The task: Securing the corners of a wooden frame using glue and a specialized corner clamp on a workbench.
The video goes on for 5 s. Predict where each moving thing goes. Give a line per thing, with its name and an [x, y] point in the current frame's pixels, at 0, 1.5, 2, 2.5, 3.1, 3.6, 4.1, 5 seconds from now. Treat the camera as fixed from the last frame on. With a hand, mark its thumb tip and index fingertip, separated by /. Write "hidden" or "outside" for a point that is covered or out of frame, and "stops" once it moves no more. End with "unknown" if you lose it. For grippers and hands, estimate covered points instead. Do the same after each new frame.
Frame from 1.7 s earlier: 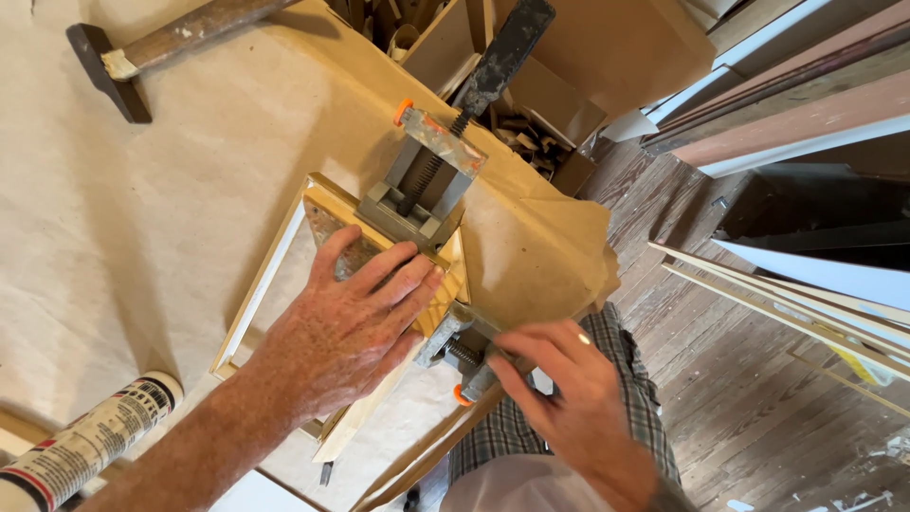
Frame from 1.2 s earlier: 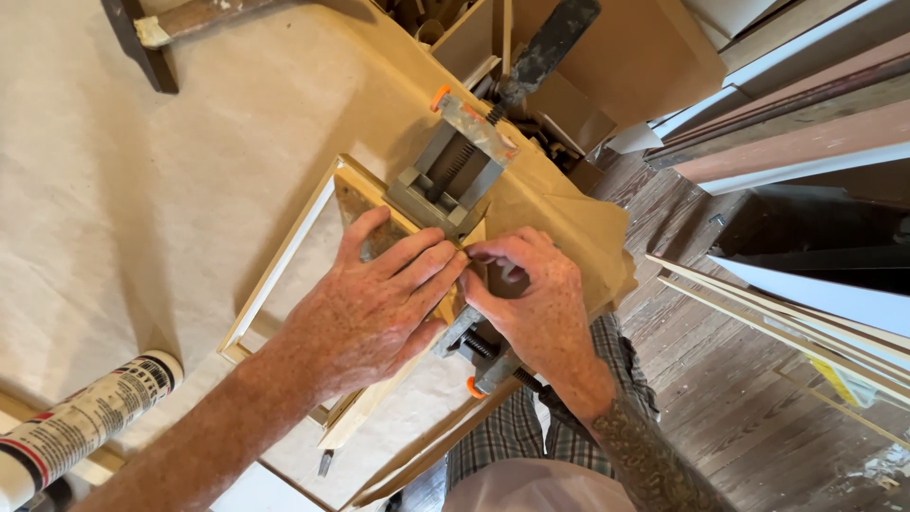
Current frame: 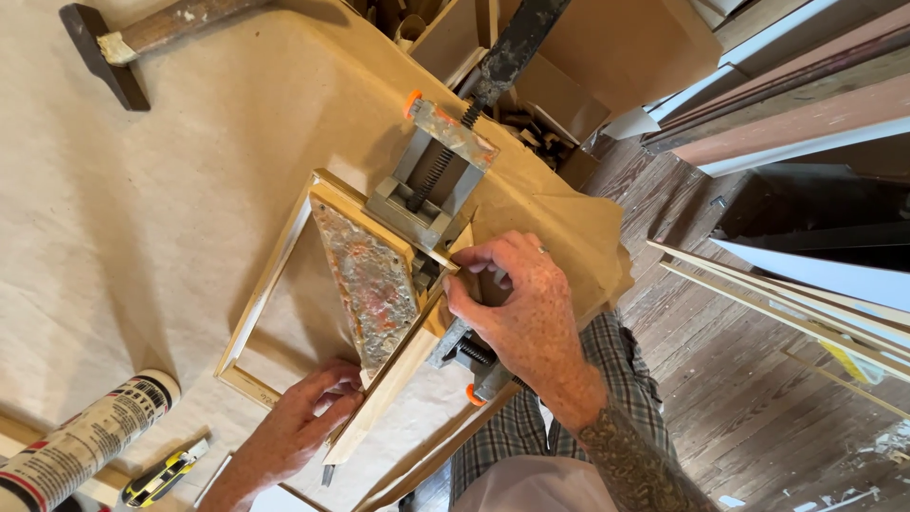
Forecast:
black clamp screw handle: [568, 415] [568, 415] [568, 415] [568, 415] [570, 414] [573, 410] [548, 398] [545, 400]
left hand: [355, 400]/[369, 391] [436, 342]/[449, 266] [434, 338]/[447, 270] [432, 337]/[446, 267] [431, 336]/[442, 268] [432, 337]/[444, 266] [428, 330]/[443, 260] [423, 332]/[432, 281]
right hand: [450, 281]/[459, 268] [456, 284]/[463, 249] [459, 301]/[473, 245] [520, 328]/[532, 262] [559, 441]/[566, 392] [578, 400]/[560, 425] [520, 400]/[553, 427] [534, 418]/[571, 422]

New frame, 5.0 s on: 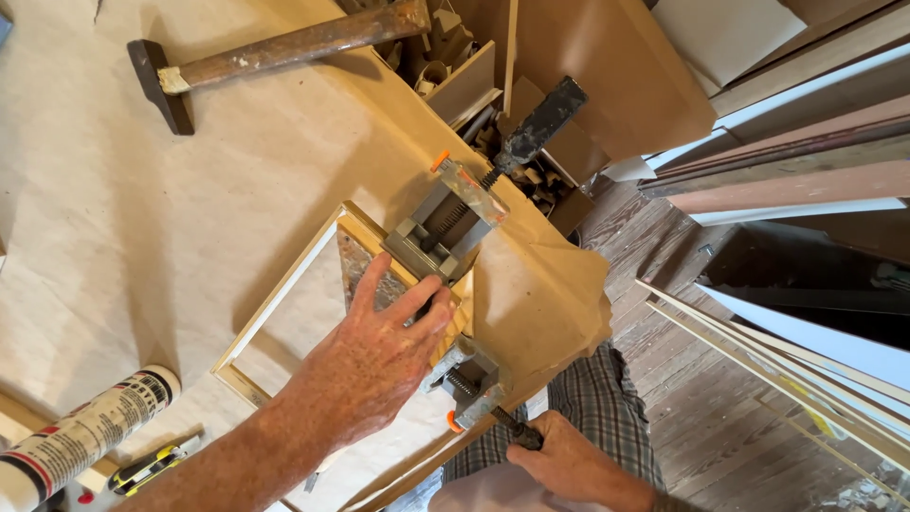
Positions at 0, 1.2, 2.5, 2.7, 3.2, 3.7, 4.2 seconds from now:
black clamp screw handle: [526, 435] [558, 464] stops
left hand: [423, 365]/[436, 319] [437, 366]/[453, 302] outside outside outside outside outside
right hand: [515, 451]/[548, 459] [504, 369]/[527, 283] outside outside outside outside outside

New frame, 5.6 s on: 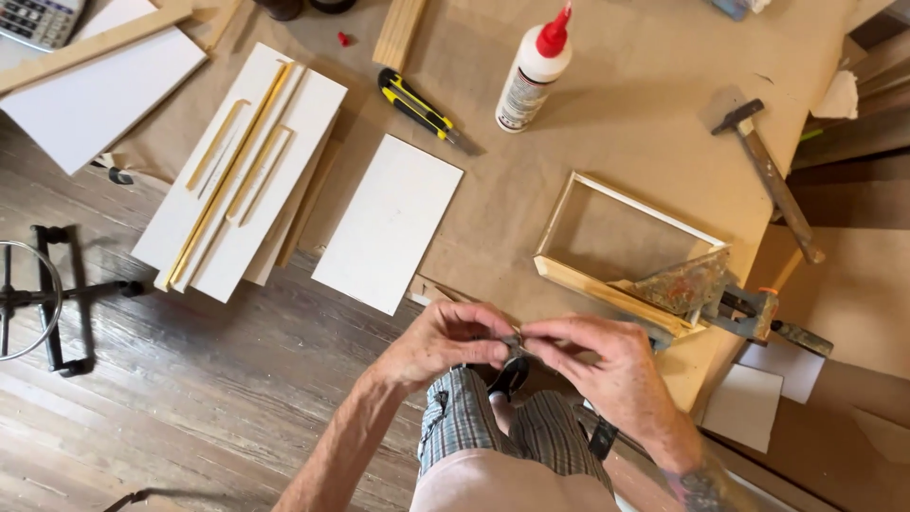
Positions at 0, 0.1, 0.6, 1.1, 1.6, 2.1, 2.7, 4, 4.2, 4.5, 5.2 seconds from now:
gray strip of brad nails: [512, 341] [507, 350] [495, 361] [505, 368] [510, 328] [499, 292] [489, 259] stops
small brad nail piece: hidden hidden hidden hidden [594, 344] [673, 358] [821, 468] [776, 506] outside outside [748, 493]
left hand: [498, 354]/[509, 337] [497, 364]/[509, 344] [494, 382]/[505, 367] [503, 379]/[507, 371] [512, 323]/[516, 319] [532, 285]/[529, 263] [823, 476]/[821, 475] outside outside outside [635, 490]/[616, 478]
right hand: [529, 358]/[523, 330] [523, 366]/[514, 343] [506, 382]/[488, 361] [506, 387]/[502, 367] [593, 351]/[593, 343] [682, 361]/[677, 352] [822, 473]/[829, 467] [741, 484]/[754, 500] [745, 493]/[761, 509] outside [754, 494]/[755, 496]

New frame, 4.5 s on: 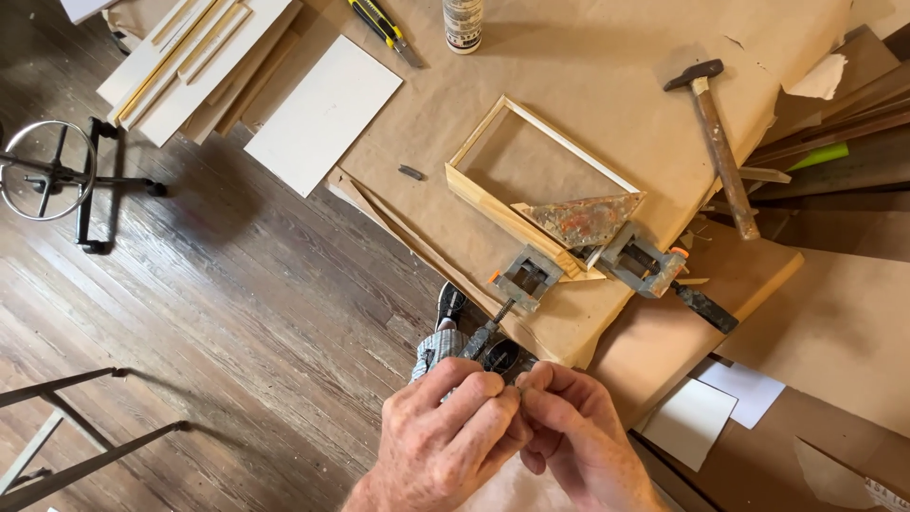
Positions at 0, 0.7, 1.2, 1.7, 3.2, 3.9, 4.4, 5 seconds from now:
wooden-handled hammer: [718, 142] [718, 142] [718, 142] [718, 142] [634, 340] [624, 334] [627, 329] [619, 328]
small brad nail piece: [518, 387] [537, 383] [599, 259] [594, 258] hidden hidden hidden hidden
left hand: [525, 406]/[505, 403] [447, 373]/[435, 360] [587, 256]/[585, 253] [591, 251]/[582, 255] [583, 253]/[582, 256] stops
right hand: [528, 392]/[529, 405] [544, 386]/[542, 386] [611, 269]/[607, 259] [601, 260]/[604, 254] [638, 409]/[648, 365] [629, 404]/[640, 360] [631, 400]/[643, 356] [624, 400]/[633, 356]

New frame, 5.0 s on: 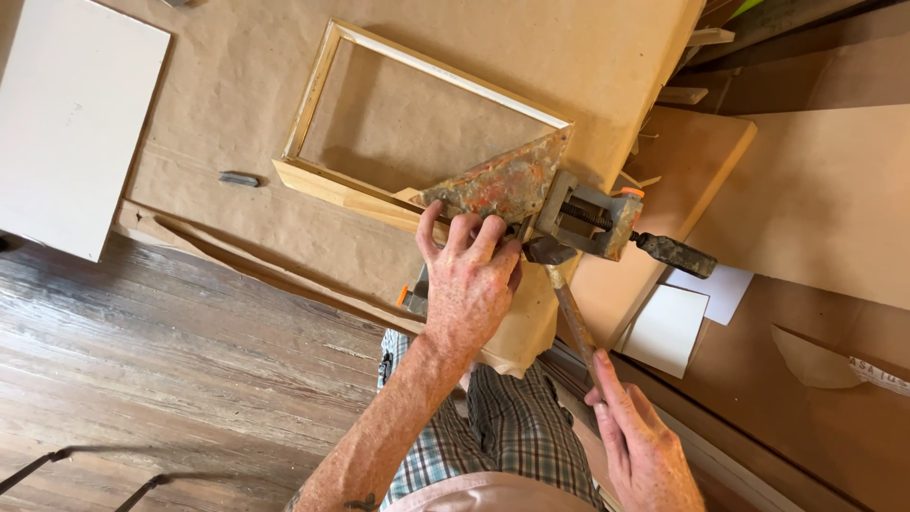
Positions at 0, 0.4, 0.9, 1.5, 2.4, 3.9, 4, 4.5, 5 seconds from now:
wooden-handled hammer: [577, 324] [583, 327] [631, 360] [657, 376] [565, 332] [633, 331] [591, 325] [705, 222] outside
left hand: [504, 250]/[506, 251] [506, 247]/[502, 253] [515, 262]/[506, 221] [508, 274]/[510, 168] [492, 274]/[497, 161] [496, 277]/[502, 161] [496, 276]/[501, 161] [494, 264]/[511, 196] [521, 306]/[519, 232]
right hand: [603, 414]/[602, 358] [601, 414]/[602, 356] [641, 457]/[665, 383] [663, 482]/[691, 411] [585, 422]/[595, 366] [609, 423]/[634, 385] [600, 417]/[617, 374] [700, 322]/[738, 264] [685, 79]/[692, 30]

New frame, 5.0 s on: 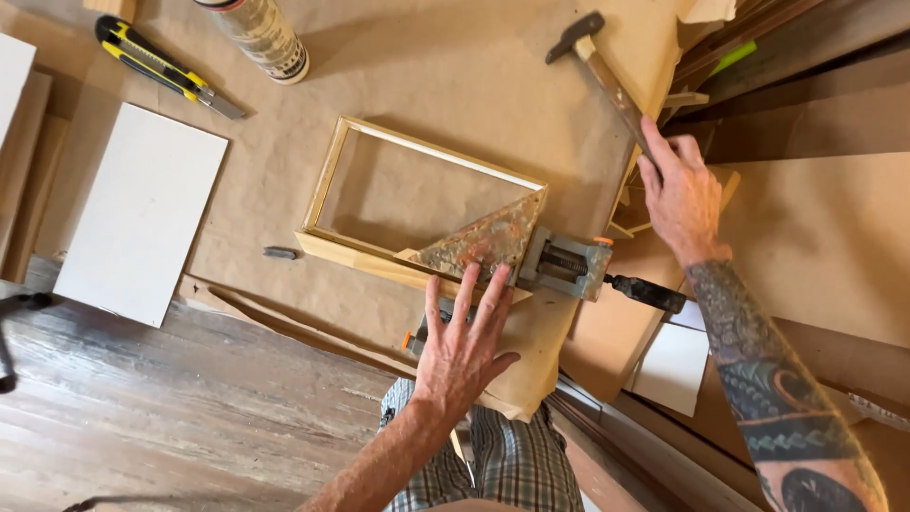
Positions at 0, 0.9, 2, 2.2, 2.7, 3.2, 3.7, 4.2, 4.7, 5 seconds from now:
rectangular wooden frame: [422, 208] [422, 208] [422, 208] [422, 208] [422, 208] [422, 208] [422, 208] [422, 208] [422, 208] [414, 229]
wooden-handled hammer: [616, 94] [613, 116] stops
black clamp screw handle: hidden [418, 411] [417, 440] [408, 438] [407, 435] [408, 444] [412, 447] [413, 440] [415, 447] [417, 453]
black clamp screw handle: [650, 293] [624, 285] [633, 299] [650, 304] stops
left hand: [513, 360]/[507, 295] [437, 402]/[427, 419] [434, 417]/[428, 449] [437, 433]/[399, 411] [396, 429]/[428, 431] [435, 453]/[395, 434] [400, 439]/[432, 455] [402, 440]/[425, 471] [482, 351]/[426, 303] [463, 304]/[434, 253]
right hand: [642, 161]/[643, 123] [610, 305]/[614, 301] [612, 310]/[634, 302] [667, 272]/[638, 322] [652, 316]/[649, 298] [669, 281]/[647, 333] [648, 322]/[670, 294] [660, 314]/[658, 293] [653, 315]/[670, 290] [662, 315]/[675, 288]

